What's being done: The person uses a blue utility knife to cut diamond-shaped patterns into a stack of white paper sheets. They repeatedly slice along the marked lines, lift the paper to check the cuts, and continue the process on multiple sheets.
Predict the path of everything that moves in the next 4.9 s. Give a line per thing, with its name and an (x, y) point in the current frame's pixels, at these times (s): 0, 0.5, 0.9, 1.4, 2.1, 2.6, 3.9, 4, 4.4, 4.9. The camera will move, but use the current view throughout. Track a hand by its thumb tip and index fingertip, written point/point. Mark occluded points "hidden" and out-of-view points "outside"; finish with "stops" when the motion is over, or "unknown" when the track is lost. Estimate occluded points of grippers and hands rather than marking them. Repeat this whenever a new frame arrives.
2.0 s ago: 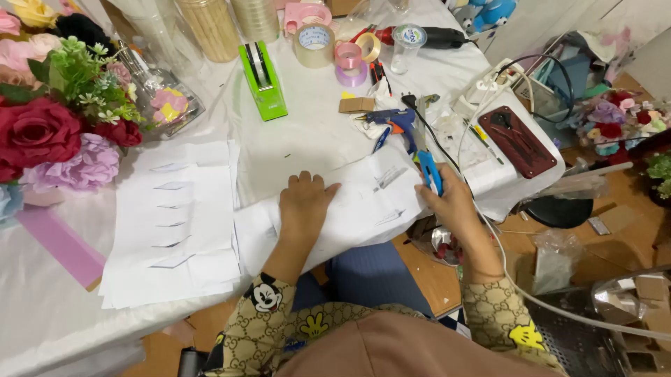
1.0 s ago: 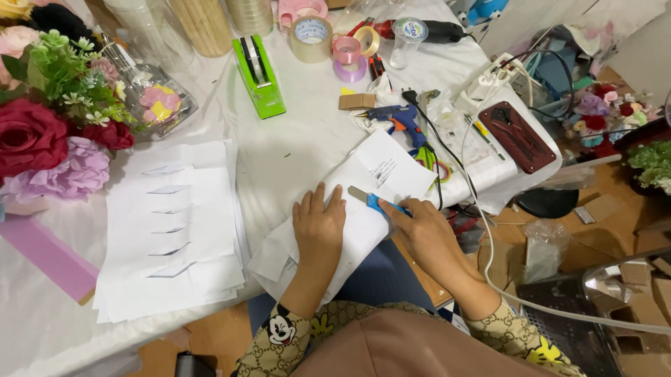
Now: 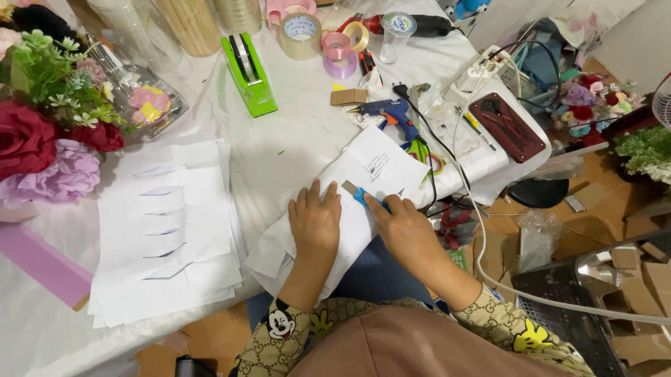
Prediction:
blue utility knife: (367, 199) (366, 198) (408, 218) (397, 208) (393, 202) (386, 197) (379, 197) stops
right hand: (382, 220)/(370, 200) (381, 220)/(370, 199) (417, 211)/(405, 197) (392, 211)/(391, 190) (397, 211)/(395, 190) (389, 209)/(385, 185) (383, 210)/(376, 186) stops

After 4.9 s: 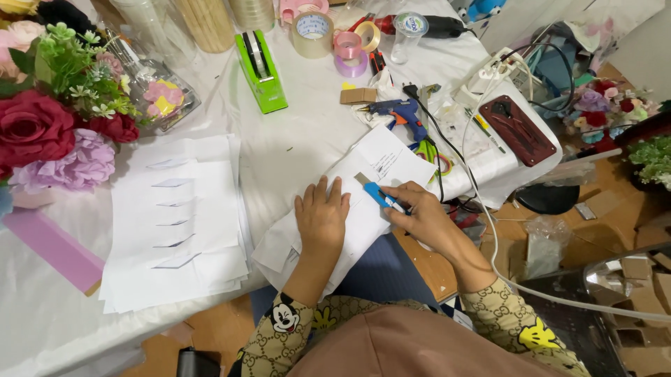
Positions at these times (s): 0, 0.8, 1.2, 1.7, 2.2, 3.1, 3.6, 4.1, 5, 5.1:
blue utility knife: (383, 198) (390, 198) (406, 209) (387, 190) (383, 197) (350, 240) (347, 237) (352, 236) (370, 230) (370, 228)
folded stack of white paper: (354, 209) (356, 207) (351, 210) (339, 193) (338, 191) (333, 193) stops
left hand: (346, 193)/(338, 180) (352, 200)/(333, 175) (326, 221)/(300, 202) (333, 248)/(296, 201) (315, 245)/(297, 204) (318, 255)/(307, 237) (315, 253)/(310, 244) (315, 253)/(310, 244) (316, 254)/(307, 230) (318, 256)/(307, 229)
right hand: (389, 212)/(382, 190) (393, 205)/(385, 182) (398, 217)/(401, 176) (380, 192)/(389, 160) (394, 212)/(378, 183) (364, 249)/(348, 242) (364, 245)/(348, 240) (372, 245)/(354, 238) (376, 245)/(366, 217) (380, 240)/(369, 216)

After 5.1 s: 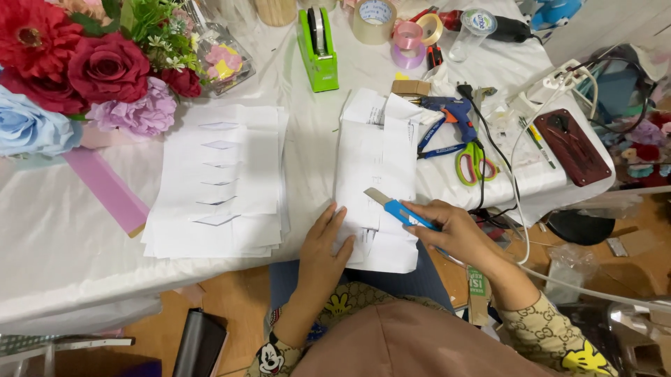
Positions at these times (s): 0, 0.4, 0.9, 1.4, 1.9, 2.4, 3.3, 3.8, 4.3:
blue utility knife: (407, 217) (401, 213) (397, 214) (397, 216) (394, 225) stops
folded stack of white paper: (377, 180) (377, 179) (377, 179) (378, 180) (388, 183) stops
left hand: (350, 236)/(343, 208) (357, 243)/(344, 207) (358, 243)/(344, 209) (362, 243)/(343, 207) (367, 244)/(343, 207) (367, 244)/(343, 207) (364, 227)/(342, 205) stops
right hand: (415, 231)/(407, 205) (405, 229)/(398, 201) (402, 227)/(389, 204) (403, 230)/(390, 209) (398, 240)/(388, 215) (399, 239)/(388, 215) (402, 240)/(393, 218) stops

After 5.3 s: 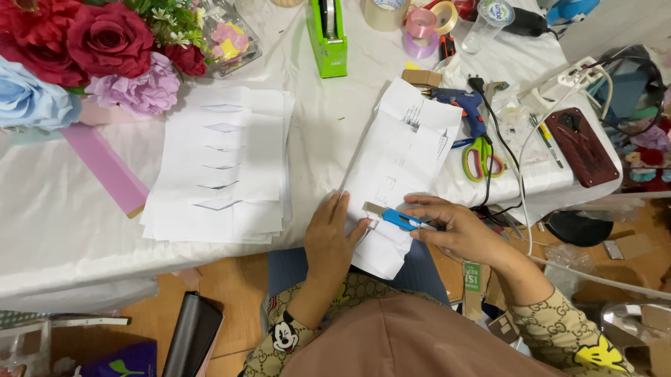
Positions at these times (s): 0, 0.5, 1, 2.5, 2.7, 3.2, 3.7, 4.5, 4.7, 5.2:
blue utility knife: (404, 221) (404, 220) (404, 219) (426, 125) (430, 128) (430, 128) (430, 128) (418, 117) (422, 120) (465, 118)
folded stack of white paper: (398, 177) (399, 177) (399, 179) (383, 188) (389, 192) (382, 192) (384, 189) (387, 185) stops
left hand: (369, 218)/(346, 194) (370, 219)/(347, 192) (370, 219)/(346, 192) (314, 197)/(317, 189) (313, 198)/(317, 192) (313, 200)/(316, 196) (322, 198)/(319, 191) (332, 200)/(322, 184) (325, 198)/(326, 184) (319, 196)/(325, 183)
right hand: (411, 236)/(400, 214) (414, 230)/(403, 212) (415, 228)/(402, 210) (403, 125)/(396, 112) (330, 171)/(326, 167) (319, 194)/(322, 191) (324, 194)/(327, 193) (421, 143)/(420, 130) (431, 137)/(428, 120) (464, 140)/(471, 115)

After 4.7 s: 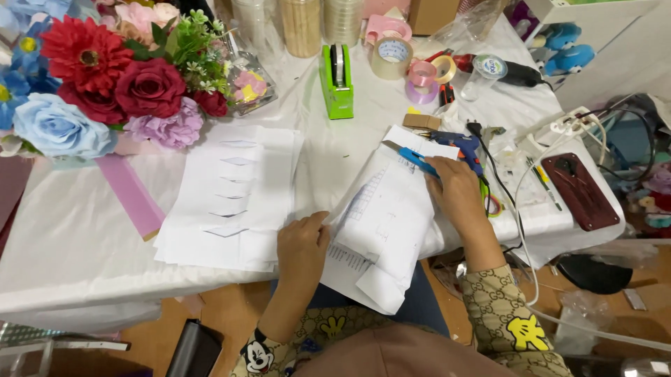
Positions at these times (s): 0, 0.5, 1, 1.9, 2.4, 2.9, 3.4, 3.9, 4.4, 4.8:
blue utility knife: (417, 161) (456, 161) (432, 198) (439, 189) (436, 187) stops
left hand: (325, 230)/(326, 217) (319, 228)/(325, 216) (326, 250)/(329, 216) (331, 241)/(320, 217) (326, 237)/(321, 216) (338, 211)/(333, 190) (331, 202)/(335, 193) stops
right hand: (427, 177)/(425, 161) (458, 180)/(464, 158) (421, 213)/(434, 182) (422, 205)/(424, 192) (422, 203)/(421, 195) (422, 203)/(424, 192) (420, 200)/(423, 189) (423, 199)/(424, 190) stops

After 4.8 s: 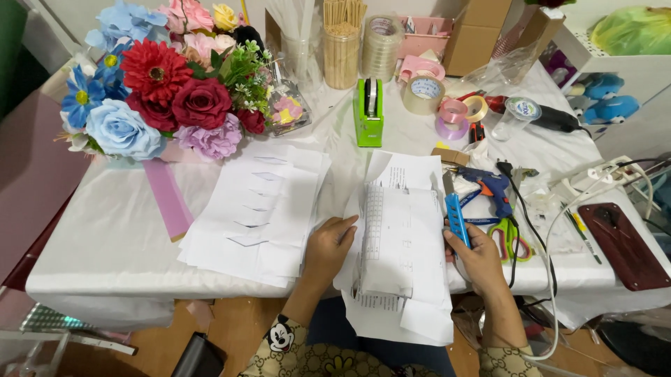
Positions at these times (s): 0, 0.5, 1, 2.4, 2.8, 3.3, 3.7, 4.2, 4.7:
blue utility knife: (456, 219) (457, 220) (412, 244) (557, 246) (543, 256) (523, 269) (508, 280) (451, 247) (446, 272)
folded stack of white paper: (401, 245) (410, 250) (408, 263) (522, 222) (543, 204) (489, 211) (468, 235) stops
printed sheet with diamond cuts: hidden hidden hidden (398, 237) (380, 223) (358, 220) (346, 236) (313, 215) (319, 211)
left hand: (352, 229)/(357, 219) (360, 235)/(359, 214) (356, 240)/(353, 222) (331, 229)/(329, 208) (303, 228)/(297, 208) (295, 212)/(286, 189) (281, 210)/(273, 187) (244, 186)/(241, 165) (295, 313)/(321, 271)
right hand: (448, 232)/(448, 224) (444, 234)/(448, 223) (397, 271)/(414, 249) (545, 265)/(531, 253) (462, 269)/(453, 255) (436, 276)/(431, 261) (483, 291)/(485, 269) (444, 269)/(453, 239) (432, 280)/(447, 261)

